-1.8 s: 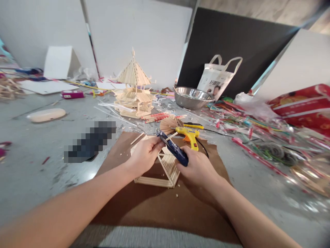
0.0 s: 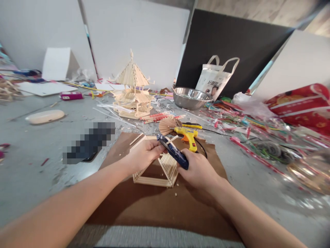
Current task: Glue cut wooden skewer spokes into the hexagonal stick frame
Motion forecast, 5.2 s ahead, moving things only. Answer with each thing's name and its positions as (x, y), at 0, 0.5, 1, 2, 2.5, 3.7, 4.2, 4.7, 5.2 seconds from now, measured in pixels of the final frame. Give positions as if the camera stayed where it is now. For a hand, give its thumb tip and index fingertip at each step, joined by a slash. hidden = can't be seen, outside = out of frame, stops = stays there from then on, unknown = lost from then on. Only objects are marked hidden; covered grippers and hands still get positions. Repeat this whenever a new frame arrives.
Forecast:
dark blue cutting pliers: (175, 152) (177, 150) (177, 152) (179, 153) (180, 153) (179, 153) (188, 153) (215, 132) (215, 139)
short wooden stick: (169, 141) (171, 139) (172, 143) (168, 140) (169, 137) (169, 139) (161, 145) (160, 163) (161, 173)
left hand: (167, 147)/(166, 154) (166, 145)/(170, 149) (164, 149)/(165, 157) (166, 144)/(166, 151) (166, 142)/(165, 150) (166, 143)/(165, 151) (162, 142)/(162, 150) (160, 166)/(156, 167) (159, 173)/(158, 176)
right hand: (180, 165)/(181, 162) (180, 162)/(178, 153) (182, 165)/(177, 153) (178, 161)/(181, 164) (178, 162)/(178, 159) (178, 162)/(181, 165) (181, 156)/(187, 163) (204, 136)/(207, 136) (206, 139)/(222, 139)

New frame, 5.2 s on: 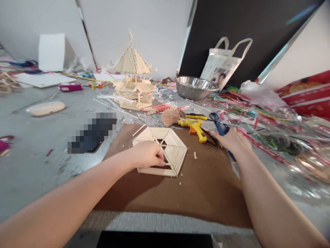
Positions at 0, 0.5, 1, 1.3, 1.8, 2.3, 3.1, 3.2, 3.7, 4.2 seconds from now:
dark blue cutting pliers: (222, 130) (217, 134) (217, 134) (217, 133) (217, 133) (217, 134) (221, 134) (222, 134) (225, 137) (225, 137)
yellow hot glue gun: (194, 126) (194, 126) (194, 126) (194, 126) (194, 126) (194, 126) (194, 126) (194, 126) (195, 128) (204, 117)
short wooden stick: (165, 164) (164, 167) (163, 168) (163, 168) (163, 168) (163, 169) (163, 169) (163, 170) (166, 167) (163, 144)
left hand: (163, 164)/(163, 166) (164, 166)/(164, 167) (166, 168)/(163, 167) (166, 168)/(164, 168) (166, 167)/(164, 168) (165, 168)/(163, 169) (167, 168)/(164, 169) (167, 168)/(165, 169) (167, 166)/(164, 168) (163, 145)/(159, 149)
right hand: (212, 130)/(229, 130) (208, 134)/(225, 135) (208, 135)/(224, 135) (207, 134)/(224, 135) (207, 135)/(224, 135) (207, 135)/(224, 136) (210, 134)/(228, 135) (211, 134)/(228, 135) (207, 128)/(210, 125) (204, 129)/(205, 122)

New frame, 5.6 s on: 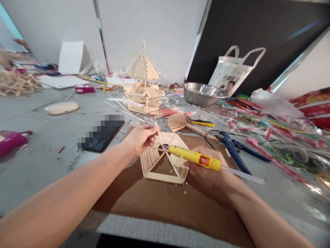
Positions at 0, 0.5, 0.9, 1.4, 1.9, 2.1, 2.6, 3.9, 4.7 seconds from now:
yellow hot glue gun: (196, 158) (199, 154) (202, 150) (206, 145) (207, 145) (207, 145) (207, 144) (198, 127) (192, 129)
short wooden stick: (159, 136) (159, 136) (160, 136) (168, 135) (168, 135) (168, 135) (168, 134) (168, 156) (170, 165)
left hand: (159, 128)/(158, 131) (159, 128)/(158, 131) (160, 129)/(158, 131) (170, 140)/(169, 143) (171, 140)/(170, 143) (171, 141)/(170, 144) (171, 140)/(170, 144) (173, 161)/(174, 160) (173, 167)/(173, 168)

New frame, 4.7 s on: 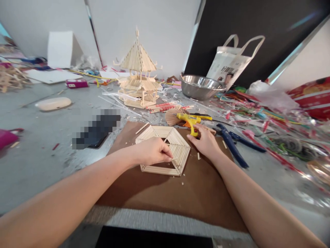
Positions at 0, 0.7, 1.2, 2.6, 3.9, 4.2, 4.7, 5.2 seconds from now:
short wooden stick: (168, 158) (167, 165) (165, 166) (162, 167) stops
left hand: (170, 160)/(171, 161) (169, 164)/(171, 166) (167, 166)/(170, 169) (166, 167)/(168, 168) stops

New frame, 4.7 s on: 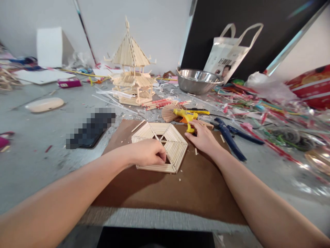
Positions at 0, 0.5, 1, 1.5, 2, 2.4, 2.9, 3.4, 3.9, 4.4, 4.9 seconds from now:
left hand: (162, 163)/(164, 165) (162, 163)/(163, 165) (162, 163)/(163, 165) (162, 163)/(163, 165) (162, 163)/(163, 165) (162, 163)/(163, 165) (165, 145)/(164, 148) (158, 134)/(156, 125) (149, 126)/(150, 125) (149, 116)/(148, 114) (152, 110)/(150, 110)
right hand: (187, 133)/(188, 123) (187, 133)/(188, 123) (187, 133)/(187, 122) (187, 133)/(188, 122) (187, 134)/(188, 123) (187, 133)/(188, 122) (188, 132)/(190, 122) (193, 130)/(193, 123) (216, 125)/(212, 123) (205, 126)/(202, 125) (199, 129)/(197, 127)

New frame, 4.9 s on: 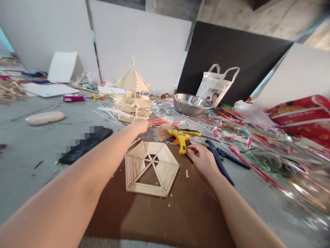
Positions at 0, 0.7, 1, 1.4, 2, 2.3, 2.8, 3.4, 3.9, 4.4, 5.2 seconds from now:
short wooden stick: (134, 143) (134, 143) (133, 144) (132, 144) (143, 153) (149, 177) (148, 182) (149, 183) (155, 180) (157, 163) (154, 151)
chopsticks in red and clear wrapper: hidden (152, 122) (175, 136) (195, 145) (195, 146) (195, 146) (194, 147) (194, 146) (201, 139) (210, 139) (193, 143)
left hand: (148, 129)/(145, 129) (143, 127)/(144, 125) (156, 140)/(156, 141) (136, 139)/(132, 140) (143, 153)/(142, 153) (147, 177)/(146, 176) (149, 181)/(149, 182) (150, 184)/(149, 183) (150, 180)/(149, 180) (154, 164)/(153, 166) (157, 152)/(156, 152)
right hand: (189, 151)/(187, 149) (190, 150)/(188, 149) (192, 146)/(187, 141) (203, 140)/(197, 143) (200, 142)/(194, 144) (199, 142)/(194, 145) (198, 142)/(193, 145) (198, 143)/(193, 145) (209, 140)/(205, 139) (210, 141)/(207, 135) (210, 157)/(217, 156)

